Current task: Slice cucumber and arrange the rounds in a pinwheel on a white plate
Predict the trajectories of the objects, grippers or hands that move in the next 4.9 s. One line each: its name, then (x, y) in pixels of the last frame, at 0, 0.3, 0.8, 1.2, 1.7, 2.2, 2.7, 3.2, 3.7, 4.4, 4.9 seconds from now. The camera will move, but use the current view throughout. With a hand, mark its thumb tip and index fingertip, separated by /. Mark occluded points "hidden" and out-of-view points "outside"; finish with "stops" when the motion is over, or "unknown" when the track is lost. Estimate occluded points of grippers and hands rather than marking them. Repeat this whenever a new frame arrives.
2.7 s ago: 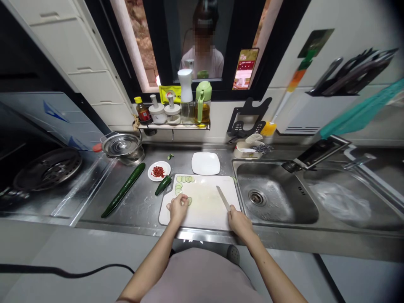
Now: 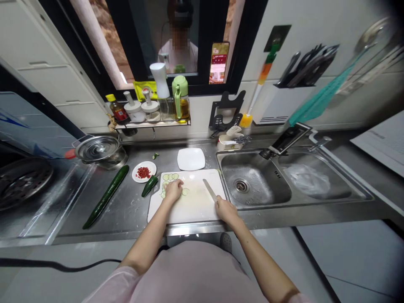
kitchen knife: (212, 194) (202, 200) (199, 202) (198, 198) (195, 196) (195, 197) (196, 197) (198, 199) (204, 204) (208, 198) (208, 198)
cucumber slice: (186, 191) (186, 192) (185, 192) (185, 192) (185, 192) (185, 192) (185, 192) (185, 192) (186, 192) (172, 194) (164, 196)
left hand: (180, 187)/(183, 184) (181, 189)/(182, 186) (181, 188)/(182, 186) (181, 189)/(181, 186) (181, 189)/(181, 186) (181, 189)/(181, 186) (181, 189)/(181, 186) (180, 188)/(181, 186) (183, 190)/(183, 188) (172, 194)/(172, 193) (161, 196)/(162, 194)
right hand: (218, 202)/(217, 202) (211, 208)/(210, 207) (209, 209)/(207, 207) (208, 206)/(206, 204) (207, 204)/(203, 202) (207, 203)/(204, 203) (208, 204)/(204, 203) (211, 207)/(207, 206) (213, 211)/(212, 211) (214, 206)/(215, 207) (214, 206)/(215, 208)

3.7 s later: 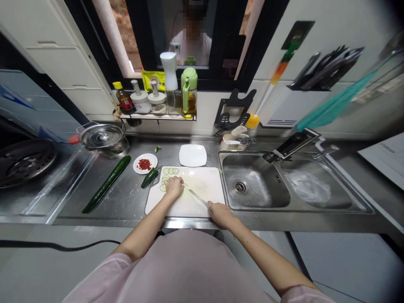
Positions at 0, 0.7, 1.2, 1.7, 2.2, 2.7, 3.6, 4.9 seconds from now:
cucumber slice: (186, 187) (171, 188) (164, 189) hidden hidden hidden hidden hidden
cucumber slice: (176, 171) (176, 171) (176, 171) (176, 171) (177, 170) (182, 175) (186, 188) (185, 189)
left hand: (182, 185)/(183, 183) (172, 188)/(171, 187) (161, 189)/(162, 187) (174, 174)/(173, 171) (176, 172)/(174, 169) (180, 173)/(180, 172) (181, 184)/(182, 183) (181, 184)/(182, 183)
right hand: (211, 209)/(209, 208) (212, 204)/(213, 205) (211, 204)/(213, 205) (212, 204)/(212, 205) (213, 204)/(213, 205) (213, 204)/(213, 204) (208, 208)/(208, 207) (207, 208)/(202, 204)

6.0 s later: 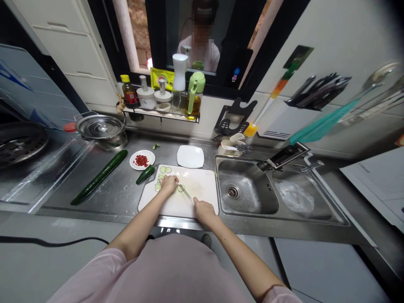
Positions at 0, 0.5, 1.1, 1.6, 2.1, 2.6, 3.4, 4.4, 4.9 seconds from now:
kitchen knife: (190, 197) (192, 199) (192, 200) (199, 203) (208, 195) stops
cucumber slice: (181, 189) (181, 188) (181, 188) (182, 188) (182, 187) (182, 189) (159, 188) hidden hidden
left hand: (178, 184)/(178, 182) (177, 184)/(178, 182) (177, 184)/(178, 182) (179, 186)/(179, 184) (179, 186)/(180, 185) (180, 188)/(181, 188) (156, 188)/(157, 186) (165, 178)/(165, 174) (167, 169)/(168, 167)
right hand: (199, 206)/(194, 203) (200, 209)/(197, 206) (200, 210)/(198, 206) (206, 212)/(205, 211) (211, 204)/(211, 202) stops

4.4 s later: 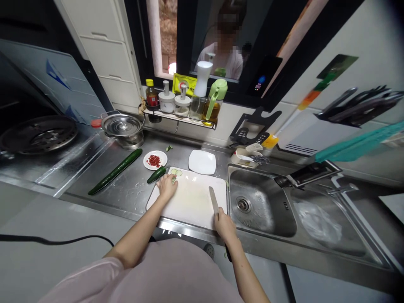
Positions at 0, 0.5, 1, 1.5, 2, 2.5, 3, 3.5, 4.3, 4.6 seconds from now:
kitchen knife: (215, 203) (215, 204) (215, 203) (212, 203) (202, 209) (199, 208) stops
cucumber slice: (179, 173) (180, 173) (192, 190) (191, 193) stops
left hand: (175, 181)/(176, 177) (178, 173)/(179, 171) (189, 186)/(190, 186) stops
right hand: (218, 214)/(217, 213) (218, 214)/(217, 213) (218, 215)/(217, 212) (217, 215)/(216, 214) (208, 219)/(207, 219) (207, 223)/(204, 219) (206, 220)/(203, 215) (205, 218)/(202, 213) (208, 224)/(205, 220) (208, 222)/(204, 216)

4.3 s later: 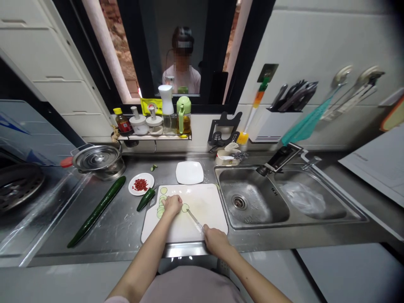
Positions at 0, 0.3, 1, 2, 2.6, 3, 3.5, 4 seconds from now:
kitchen knife: (197, 222) (195, 220) (198, 222) (211, 209) stops
cucumber slice: (185, 208) (185, 208) (186, 208) (187, 207) (165, 214) (161, 216) (160, 217) hidden
left hand: (180, 203)/(181, 203) (180, 203)/(181, 203) (180, 203)/(182, 204) (185, 206)/(186, 204) (163, 213)/(165, 211) (158, 214)/(159, 212) (158, 214)/(157, 214) (165, 194)/(162, 189)
right hand: (209, 235)/(205, 231) (208, 233)/(202, 227) (208, 233)/(203, 228) (217, 218)/(217, 219) stops

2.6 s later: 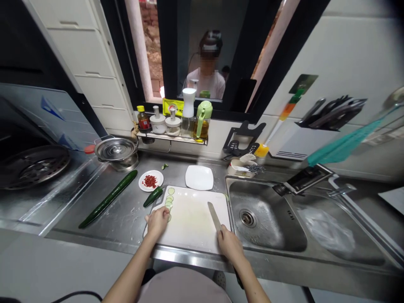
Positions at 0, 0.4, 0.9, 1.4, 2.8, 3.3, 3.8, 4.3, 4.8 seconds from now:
kitchen knife: (216, 220) (215, 219) (214, 219) (214, 220) (213, 220) (209, 223) (202, 231) stops
cucumber slice: (171, 191) (171, 191) (171, 191) (170, 192) (188, 215) stops
left hand: (167, 214)/(169, 213) (162, 214)/(163, 213) (162, 214)/(161, 214) (171, 196)/(169, 190) (188, 211)/(191, 212) (185, 211)/(185, 211) stops
right hand: (220, 232)/(219, 231) (219, 231)/(219, 232) (219, 232)/(218, 231) (218, 232)/(218, 231) (218, 233)/(217, 231) (216, 236)/(215, 236) (210, 243)/(209, 242) stops

